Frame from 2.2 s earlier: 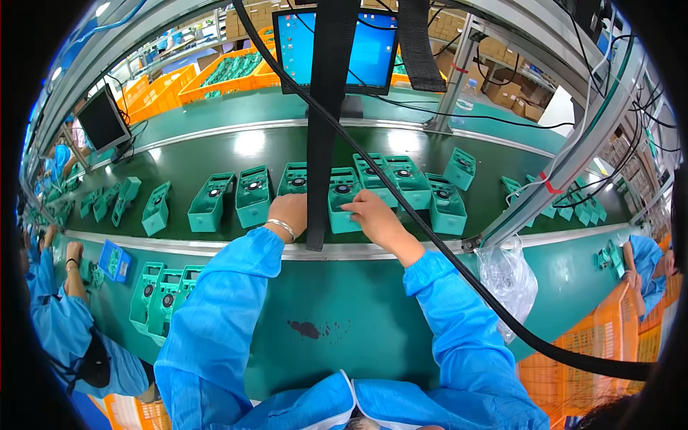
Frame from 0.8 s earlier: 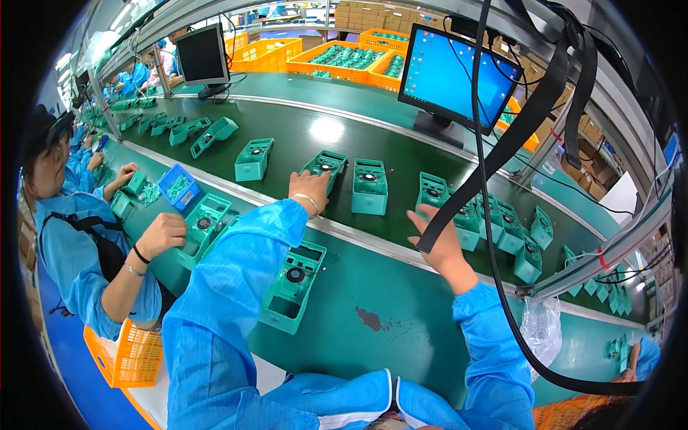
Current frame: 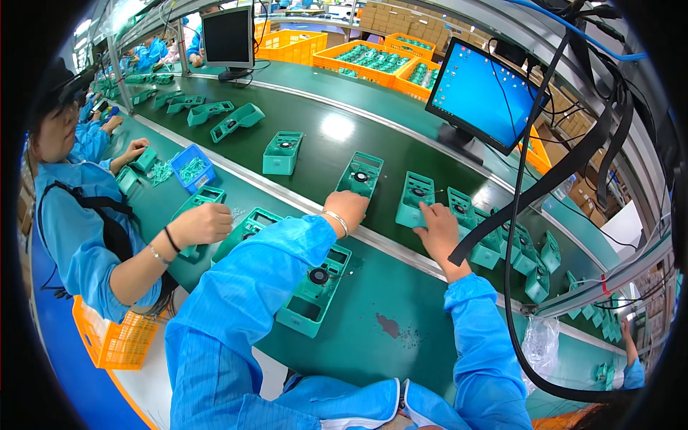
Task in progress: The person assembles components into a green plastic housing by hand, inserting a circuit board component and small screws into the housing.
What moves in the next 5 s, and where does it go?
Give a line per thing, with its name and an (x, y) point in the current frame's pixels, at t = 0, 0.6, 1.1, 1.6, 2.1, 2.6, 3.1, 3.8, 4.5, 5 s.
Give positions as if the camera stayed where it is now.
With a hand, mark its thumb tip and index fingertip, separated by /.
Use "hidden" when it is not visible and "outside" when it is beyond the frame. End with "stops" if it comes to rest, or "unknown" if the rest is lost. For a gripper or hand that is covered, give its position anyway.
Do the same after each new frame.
green plastic housing: (316, 288) (316, 288) (329, 287) (379, 328) (393, 341) (391, 340) (396, 343) (396, 355) (399, 350) (398, 349)
green plastic housing: (360, 177) (373, 188) (413, 207) stops
green plastic housing: (416, 199) (446, 216) stops
left hand: (360, 216)/(356, 209) (372, 223)/(371, 214) (349, 287)/(311, 273) (353, 365)/(352, 364) (364, 377)/(364, 375) (362, 378)/(363, 374) (371, 382)/(366, 380) (375, 393)/(382, 387) (369, 388)/(374, 384) (369, 387)/(372, 384)
right hand: (416, 230)/(419, 204) (449, 296)/(449, 270) (491, 369)/(499, 354) (506, 345)/(510, 343) (495, 339)/(497, 339) (495, 341)/(496, 340) (498, 340)/(499, 340) (413, 332)/(416, 330) (438, 342)/(442, 332) (502, 340)/(503, 339)

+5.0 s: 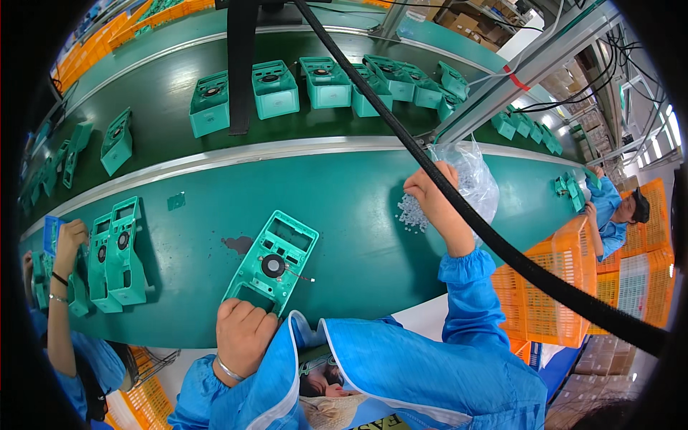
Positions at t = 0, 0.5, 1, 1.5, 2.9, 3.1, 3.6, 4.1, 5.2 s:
green plastic housing: (271, 268) (272, 268) (271, 267) (273, 267) (267, 272) (266, 273) (266, 273) (266, 273) (201, 166)
left hand: (273, 326)/(271, 322) (273, 327)/(272, 319) (271, 329)/(271, 320) (274, 324)/(269, 320) (271, 326)/(266, 326) (271, 326)/(266, 326) (271, 325)/(266, 327) (273, 327)/(268, 325) (220, 200)/(211, 208)
right hand: (409, 189)/(410, 188) (390, 189)/(391, 188) (390, 190)/(391, 188) (383, 194)/(383, 190) (300, 282)/(290, 279) (299, 281)/(290, 278) (298, 284)/(292, 282) (300, 282)/(290, 278) (325, 264)/(316, 256)

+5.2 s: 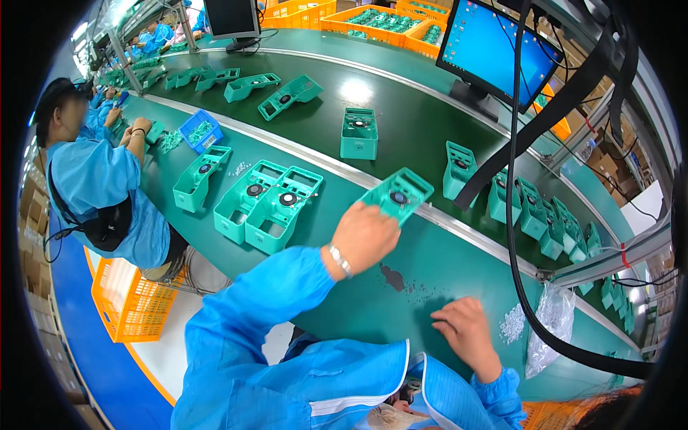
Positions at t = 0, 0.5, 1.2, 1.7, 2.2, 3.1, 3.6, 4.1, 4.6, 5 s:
green plastic housing: (397, 199) (416, 139) (450, 174) stops
green plastic housing: (359, 133) (359, 133) (373, 137) (421, 288) (420, 311) (420, 309) (413, 306) (404, 306) (396, 305) (397, 306)
left hand: (396, 234)/(386, 235) (435, 166)/(428, 155) (372, 164)/(366, 155) (339, 312)/(351, 300) (334, 326)/(352, 317) (339, 350)/(364, 326) (340, 352)/(364, 330) (357, 343)/(366, 332) stops
right hand: (434, 328)/(435, 318) (426, 328)/(429, 325) (426, 326)/(428, 322) (514, 322)/(518, 319) (508, 304)/(511, 304) (510, 307)/(512, 306) (510, 307)/(510, 306) (438, 290)/(440, 290) (426, 290)/(428, 286) (427, 292)/(428, 288)

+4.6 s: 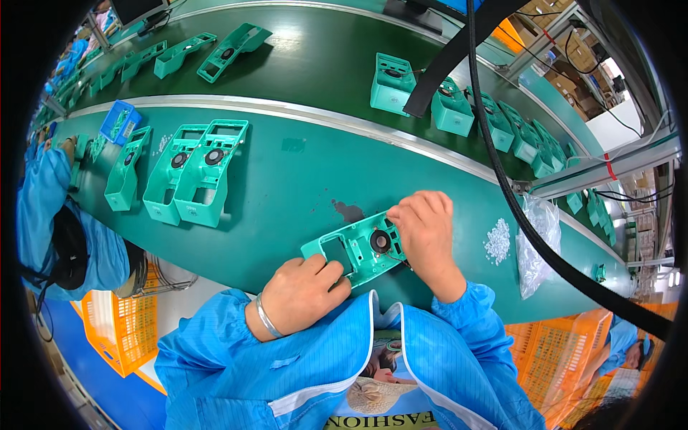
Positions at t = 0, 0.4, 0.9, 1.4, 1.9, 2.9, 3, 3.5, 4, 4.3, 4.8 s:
green plastic housing: (360, 247) (361, 247) (362, 249) (363, 248) (373, 247) (357, 67) (359, 62) (386, 68) stops
green plastic housing: (233, 52) (233, 52) (233, 52) (233, 52) (233, 52) (233, 52) (233, 52) (275, 40) (259, 50) (283, 51) (324, 141)
left hand: (331, 295)/(337, 287) (332, 294)/(338, 286) (333, 295)/(336, 288) (335, 294)/(336, 289) (337, 294)/(336, 288) (322, 108)/(314, 102) (332, 96)/(323, 91) (285, 59)/(283, 43) (251, 83)/(247, 69) (261, 77)/(261, 69) (275, 187)/(300, 163)
right hand: (392, 221)/(393, 216) (393, 222)/(394, 218) (396, 225)/(393, 217) (400, 229)/(393, 218) (415, 227)/(408, 211) (380, 236)/(377, 217) (377, 238)/(373, 221) (376, 240)/(371, 228) (385, 235)/(381, 224) (388, 230)/(384, 220) (388, 226)/(384, 216)

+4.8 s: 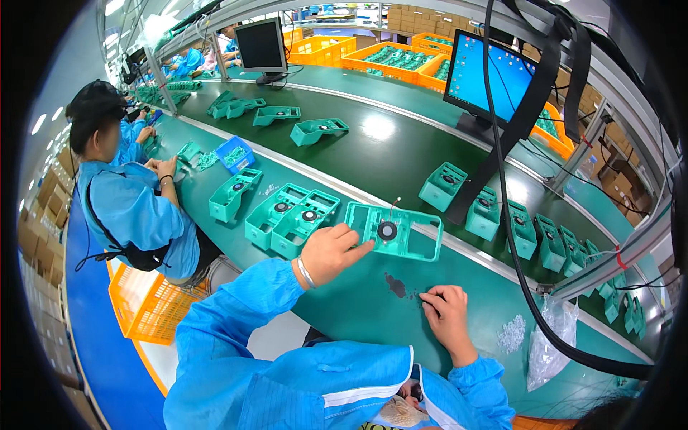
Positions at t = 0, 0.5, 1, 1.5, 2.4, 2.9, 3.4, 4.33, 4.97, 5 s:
green plastic housing: (392, 231) (381, 157) (408, 168) stops
green plastic housing: (318, 131) (318, 131) (321, 132) (321, 132) (334, 138) (357, 148) (413, 312) (404, 318) stops
left hand: (350, 253)/(372, 241) (372, 177)/(377, 173) (346, 141)/(344, 139) (310, 153)/(309, 148) (313, 155)/(316, 154) (323, 170)/(322, 163) (366, 326)/(371, 321) (358, 337)/(366, 332) stops
right hand: (424, 307)/(423, 297) (422, 309)/(421, 300) (421, 312)/(419, 303) (425, 314)/(421, 305) (423, 311)/(422, 303) (430, 319)/(432, 306) (524, 327)/(528, 325) (515, 316)/(518, 311) (502, 315)/(503, 314) (502, 316)/(504, 314)

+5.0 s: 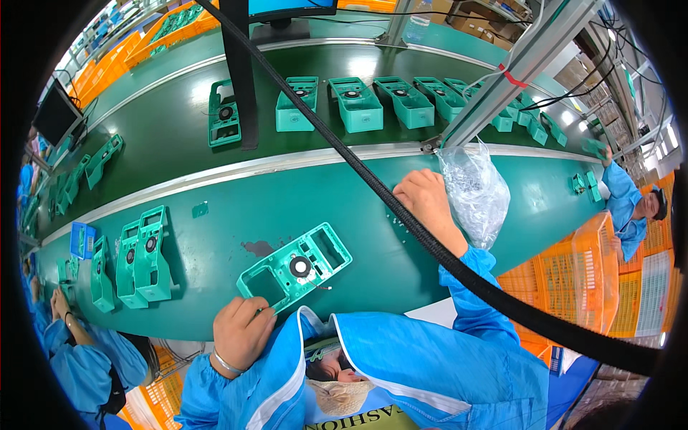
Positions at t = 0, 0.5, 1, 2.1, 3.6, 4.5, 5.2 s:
green plastic housing: (296, 269) (305, 269) (305, 269) (306, 272) (222, 121) stops
green plastic housing: (103, 160) (103, 160) (103, 160) (103, 160) (115, 157) (129, 157) (279, 263)
left hand: (270, 321)/(270, 314) (281, 326)/(282, 315) (286, 325)/(288, 315) (286, 324)/(288, 313) (113, 181)/(107, 175) (121, 177)/(117, 178) (265, 313)/(262, 312)
right hand: (397, 195)/(398, 194) (356, 223)/(357, 219) (324, 280)/(321, 276) (327, 285)/(325, 280) (334, 295)/(323, 289) (320, 292)/(314, 286) (395, 195)/(397, 193)

